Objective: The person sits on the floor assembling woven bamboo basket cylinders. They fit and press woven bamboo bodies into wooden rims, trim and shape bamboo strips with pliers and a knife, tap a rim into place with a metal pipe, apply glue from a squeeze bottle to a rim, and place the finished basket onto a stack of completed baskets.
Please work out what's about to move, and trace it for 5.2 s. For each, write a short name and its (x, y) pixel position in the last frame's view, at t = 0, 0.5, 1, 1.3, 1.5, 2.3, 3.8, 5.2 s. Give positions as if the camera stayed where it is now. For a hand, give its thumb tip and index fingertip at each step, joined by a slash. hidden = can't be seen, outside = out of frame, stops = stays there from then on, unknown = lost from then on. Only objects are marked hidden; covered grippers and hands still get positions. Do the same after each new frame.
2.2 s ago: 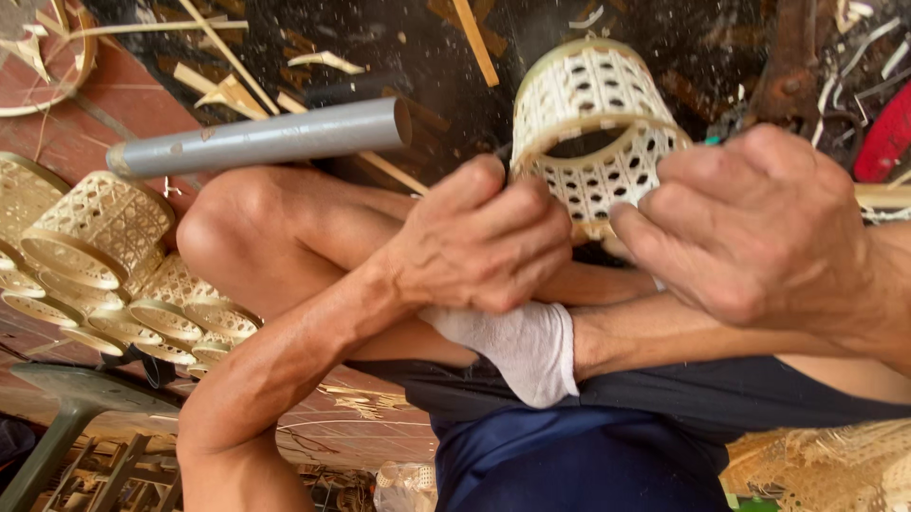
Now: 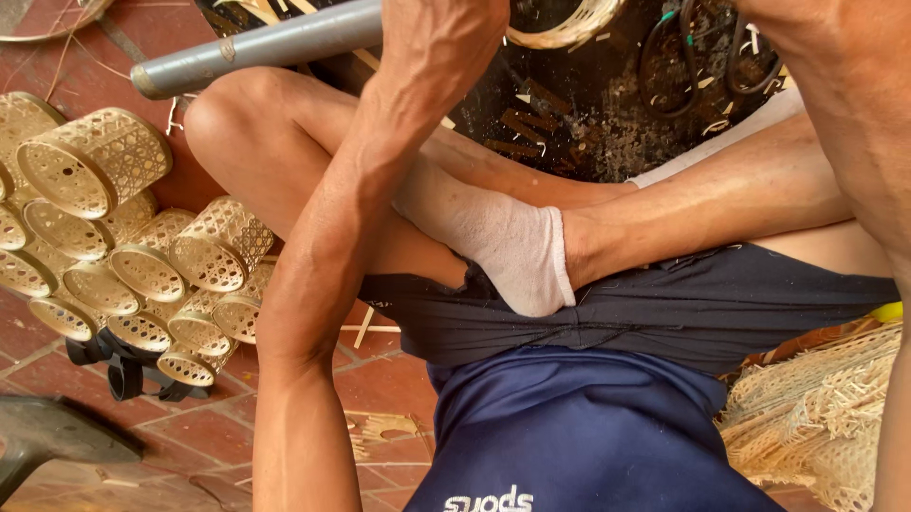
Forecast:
woven bamboo basket cylinder: (565, 17) (575, 4) outside outside outside (555, 14) (555, 24) (563, 36)
right hand: (598, 54)/(609, 36) (597, 38)/(602, 17) (588, 57)/(586, 49) (592, 65)/(588, 52) (592, 70)/(588, 53) (596, 95)/(599, 77) (604, 96)/(601, 83) (620, 111)/(605, 88)

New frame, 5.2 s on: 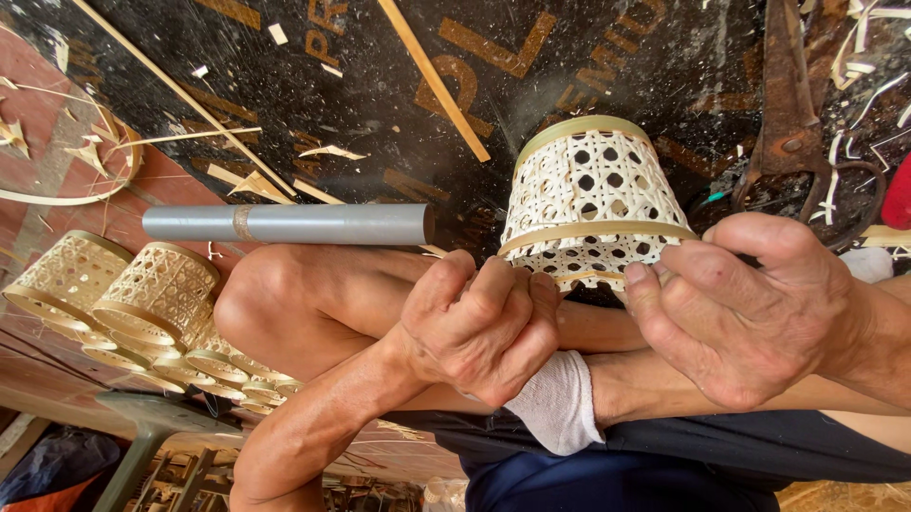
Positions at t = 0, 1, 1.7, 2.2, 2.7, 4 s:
woven bamboo basket cylinder: (595, 202) (596, 187) (598, 186) (556, 432) (585, 500) (603, 419)
left hand: (532, 284)/(539, 283) (568, 299)/(591, 253) (579, 302)/(604, 266) (554, 465)/(543, 461) (526, 446)/(519, 465) (563, 385)/(568, 374)
right hand: (665, 285)/(645, 267) (646, 280)/(627, 248) (641, 283)/(622, 264) (603, 439)/(607, 435) (647, 498)/(626, 439) (656, 413)/(640, 357)

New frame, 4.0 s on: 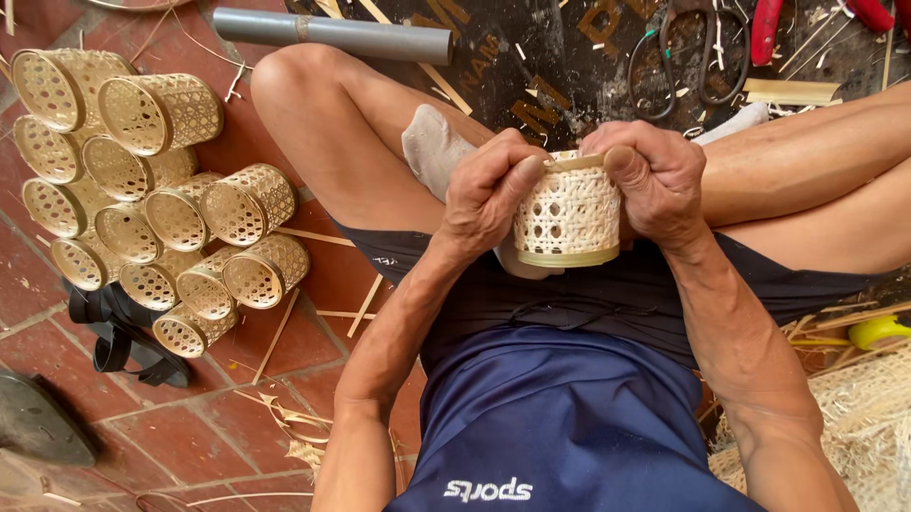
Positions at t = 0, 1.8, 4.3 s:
woven bamboo basket cylinder: (568, 209) (606, 166) (596, 42)
left hand: (541, 161)/(544, 163) (572, 246)/(589, 220) (561, 37)/outside
right hand: (610, 156)/(597, 156) (653, 167)/(638, 114) (624, 48)/(632, 9)

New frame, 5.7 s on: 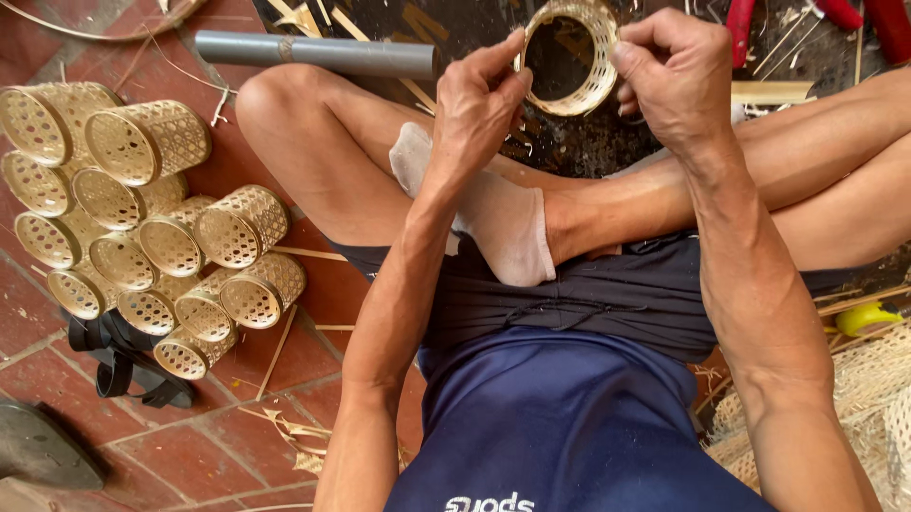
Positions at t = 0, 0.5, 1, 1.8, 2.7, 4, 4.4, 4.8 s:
woven bamboo basket cylinder: (569, 57) (570, 61) (573, 73) (571, 113) (552, 106) (561, 53) (566, 45) (564, 45)
round woven bamboo disc: hidden hidden hidden hidden hidden hidden outside (567, 44)
left hand: (524, 69)/(518, 27) (525, 67)/(519, 22) (538, 88)/(531, 33) (545, 92)/(532, 57) (544, 77)/(527, 46) (528, 44)/(514, 17) (519, 45)/(516, 23) (518, 49)/(513, 9)
right hand: (615, 43)/(612, 43) (614, 24)/(614, 40) (608, 55)/(622, 50) (586, 72)/(600, 66) (582, 68)/(586, 55) unknown

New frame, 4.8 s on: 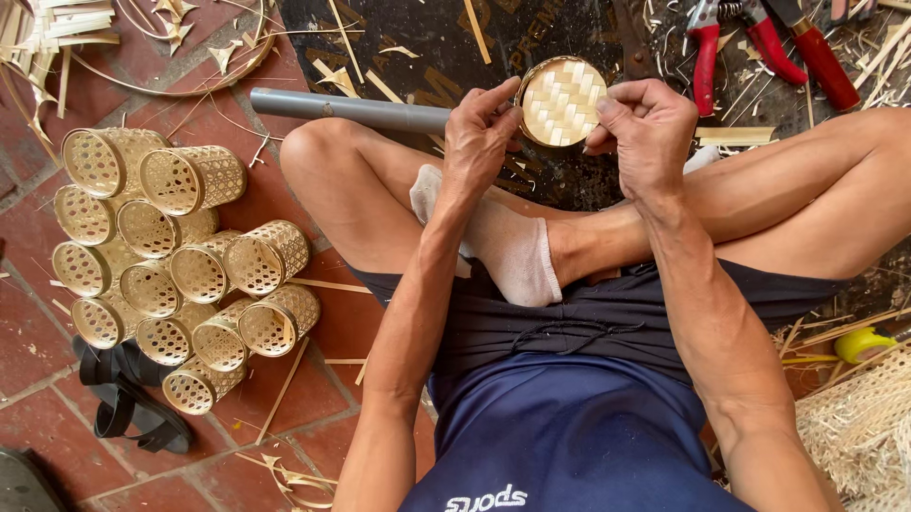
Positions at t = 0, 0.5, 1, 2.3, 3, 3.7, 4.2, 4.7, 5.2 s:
woven bamboo basket cylinder: (561, 104) (560, 103) (559, 102) (566, 101) (565, 98) (565, 94) (566, 83) (567, 71) (567, 71)
round woven bamboo disc: (564, 102) (560, 99) (560, 100) (567, 101) (566, 99) (566, 93) (568, 82) (572, 69) (572, 69)
gray pipe: (356, 111) (356, 111) (356, 111) (356, 111) (356, 111) (356, 111) (337, 94) (361, 98) (442, 138)
flat bamboo strip: (475, 28) (475, 28) (475, 28) (475, 28) (475, 28) (475, 28) (475, 28) outside (727, 37)
left hand: (522, 107)/(518, 76) (535, 126)/(519, 81) (543, 120)/(513, 76) (568, 67)/(565, 49) (551, 62)/(538, 34) (548, 94)/(535, 68) (447, 118)/(451, 114) (435, 104)/(439, 87) (442, 106)/(454, 74)
right hand: (599, 96)/(604, 92) (582, 95)/(598, 95) (564, 92)/(583, 82) (575, 77)/(574, 56) (586, 77)/(585, 50) (605, 8)/(592, 15) unknown

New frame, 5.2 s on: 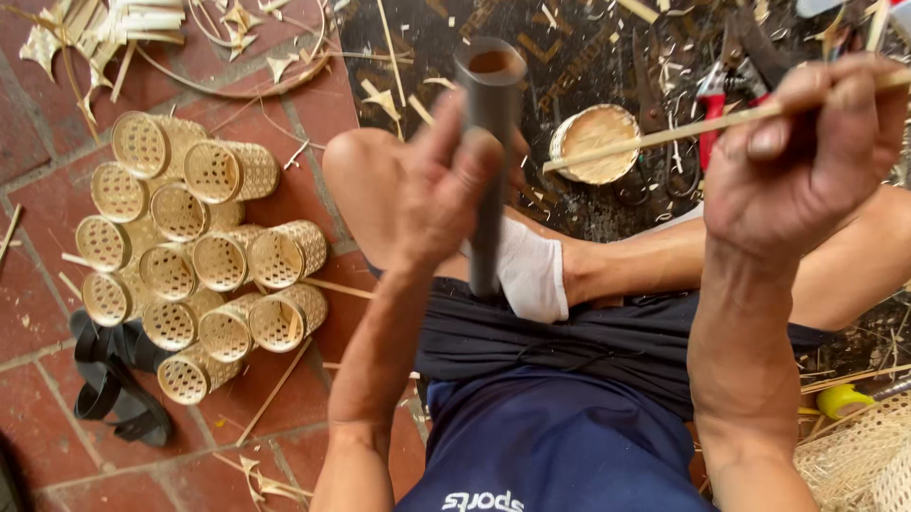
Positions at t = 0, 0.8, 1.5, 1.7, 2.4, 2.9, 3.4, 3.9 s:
gray pipe: (488, 171) (478, 215) (551, 149) stops
flat bamboo strip: (733, 119) (633, 183) (566, 162) (568, 165) (569, 231) (493, 218) (509, 244) (575, 193)
red-handled knife: (766, 57) (766, 57) (771, 45) (772, 43) (550, 249) (627, 189) (589, 228) (682, 207)
left hand: (493, 145)/(502, 119) (484, 146)/(469, 101) (528, 224)/(557, 218) (531, 229)/(559, 221) (490, 322)/(516, 306) (472, 305)/(480, 290) (470, 263)/(496, 232) (474, 278)/(509, 286)
right hand: (848, 106)/(834, 97) (615, 200)/(607, 176) (767, 71)/(781, 54) (769, 68)/(777, 43) (579, 261)/(544, 225) (620, 137)/(590, 117) (567, 182)/(553, 151) (670, 141)/(662, 107)

